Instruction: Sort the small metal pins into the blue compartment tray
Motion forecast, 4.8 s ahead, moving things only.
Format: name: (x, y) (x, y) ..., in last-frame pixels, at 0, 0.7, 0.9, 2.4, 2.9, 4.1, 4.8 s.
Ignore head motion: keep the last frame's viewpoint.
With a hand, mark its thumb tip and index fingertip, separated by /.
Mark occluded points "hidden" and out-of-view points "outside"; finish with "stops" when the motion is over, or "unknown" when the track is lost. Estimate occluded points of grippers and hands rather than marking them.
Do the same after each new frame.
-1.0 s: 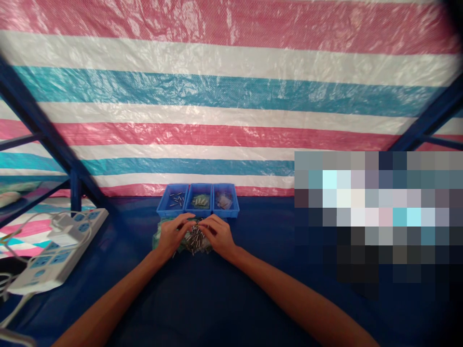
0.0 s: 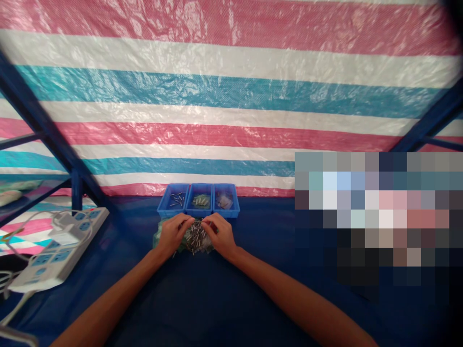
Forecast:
small metal pin: (198, 221) (173, 195) hidden hidden hidden hidden hidden
left hand: (193, 220)/(193, 224) (172, 197)/(170, 197) (174, 199)/(175, 195) (182, 213)/(186, 209) (182, 214)/(186, 210) (181, 213)/(185, 210) (180, 209)/(184, 205)
right hand: (204, 224)/(202, 225) (210, 220)/(203, 223) (210, 220)/(204, 224) (177, 276)/(173, 271) (181, 266)/(182, 264) (178, 263)/(177, 251) (201, 219)/(195, 212)

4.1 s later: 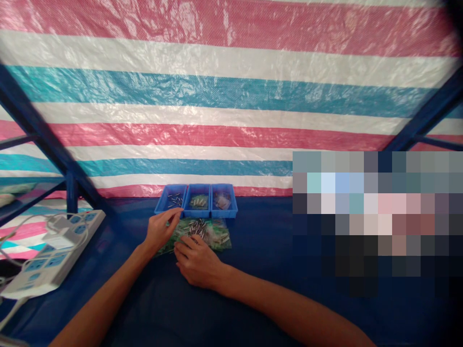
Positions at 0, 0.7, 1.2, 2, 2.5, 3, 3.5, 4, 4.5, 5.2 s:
small green plastic bag: hidden (190, 220) (197, 213) (193, 221) (198, 223) (193, 221) (195, 219) (196, 217) (197, 222) (198, 221)
left hand: (179, 215)/(182, 211) (177, 210)/(181, 206) (188, 218)/(188, 208) (188, 218)/(187, 222) (192, 227)/(194, 220) (189, 223)/(189, 222) (191, 224)/(190, 211) (190, 222)/(187, 207) (193, 223)/(191, 209) (192, 223)/(190, 223)
right hand: (176, 266)/(174, 253) (198, 220)/(192, 214) (208, 214)/(205, 208) (205, 222)/(196, 215) (204, 221)/(202, 221) (196, 226)/(198, 224) (199, 225)/(201, 230) (207, 221)/(200, 213) (204, 224)/(200, 215) (202, 224)/(200, 215)

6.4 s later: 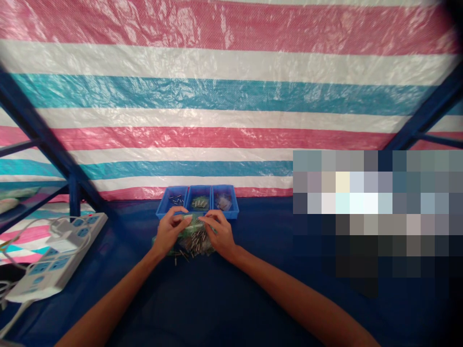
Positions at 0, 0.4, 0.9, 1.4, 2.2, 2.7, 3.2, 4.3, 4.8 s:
small green plastic bag: (195, 221) (197, 221) (196, 217) (202, 200) stops
left hand: (190, 219)/(187, 212) (186, 216)/(192, 225) (190, 219)/(185, 205) (181, 212)/(183, 209) (183, 263)/(187, 229) (193, 249)/(194, 225) (192, 248)/(194, 225) (185, 224)/(186, 223) (189, 211)/(191, 212)
right hand: (207, 223)/(199, 219) (206, 222)/(203, 219) (209, 221)/(200, 218) (207, 198)/(206, 200) (205, 261)/(207, 225) (198, 252)/(205, 223) (199, 249)/(205, 222) (208, 233)/(208, 216) (203, 217)/(203, 213)

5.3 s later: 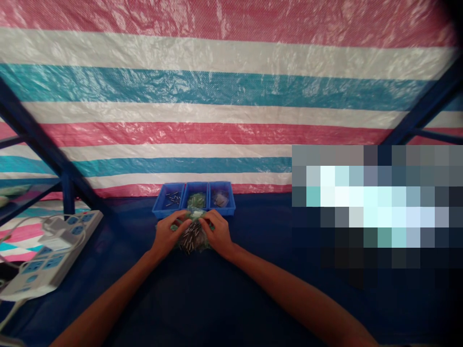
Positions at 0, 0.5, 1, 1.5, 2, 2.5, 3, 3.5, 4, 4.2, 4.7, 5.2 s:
left hand: (189, 221)/(188, 214) (190, 223)/(189, 223) (189, 220)/(186, 214) (192, 223)/(194, 220) (191, 223)/(193, 220) (191, 222)/(191, 218) (188, 218)/(185, 227) (186, 219)/(189, 213) (186, 219)/(184, 212) (185, 218)/(188, 219) (187, 219)/(185, 215) (186, 219)/(188, 213)
right hand: (203, 219)/(201, 225) (201, 222)/(198, 224) (203, 222)/(196, 218) (203, 220)/(200, 221) (200, 221)/(200, 222) (200, 221)/(202, 227) (207, 221)/(200, 213) (204, 220)/(200, 222) (203, 224)/(197, 218) (202, 222)/(199, 223) (205, 224)/(195, 222) (200, 219)/(198, 220)

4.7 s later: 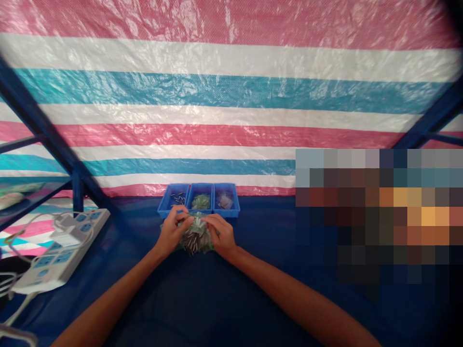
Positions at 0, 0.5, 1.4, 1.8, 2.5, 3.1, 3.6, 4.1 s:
small green plastic bag: (197, 221) (197, 218) (200, 202) stops
left hand: (192, 219)/(190, 215) (191, 219)/(193, 213) (184, 215)/(187, 213) (184, 217)/(188, 214) (186, 218)/(190, 216) (186, 218)/(190, 216) (187, 217)/(192, 210) (194, 223)/(197, 218)
right hand: (210, 224)/(200, 222) (205, 220)/(203, 220) (209, 202)/(210, 196) (207, 225)/(204, 223) (198, 230)/(196, 228) (198, 227)/(197, 228) (208, 217)/(204, 218) (210, 219)/(206, 219)

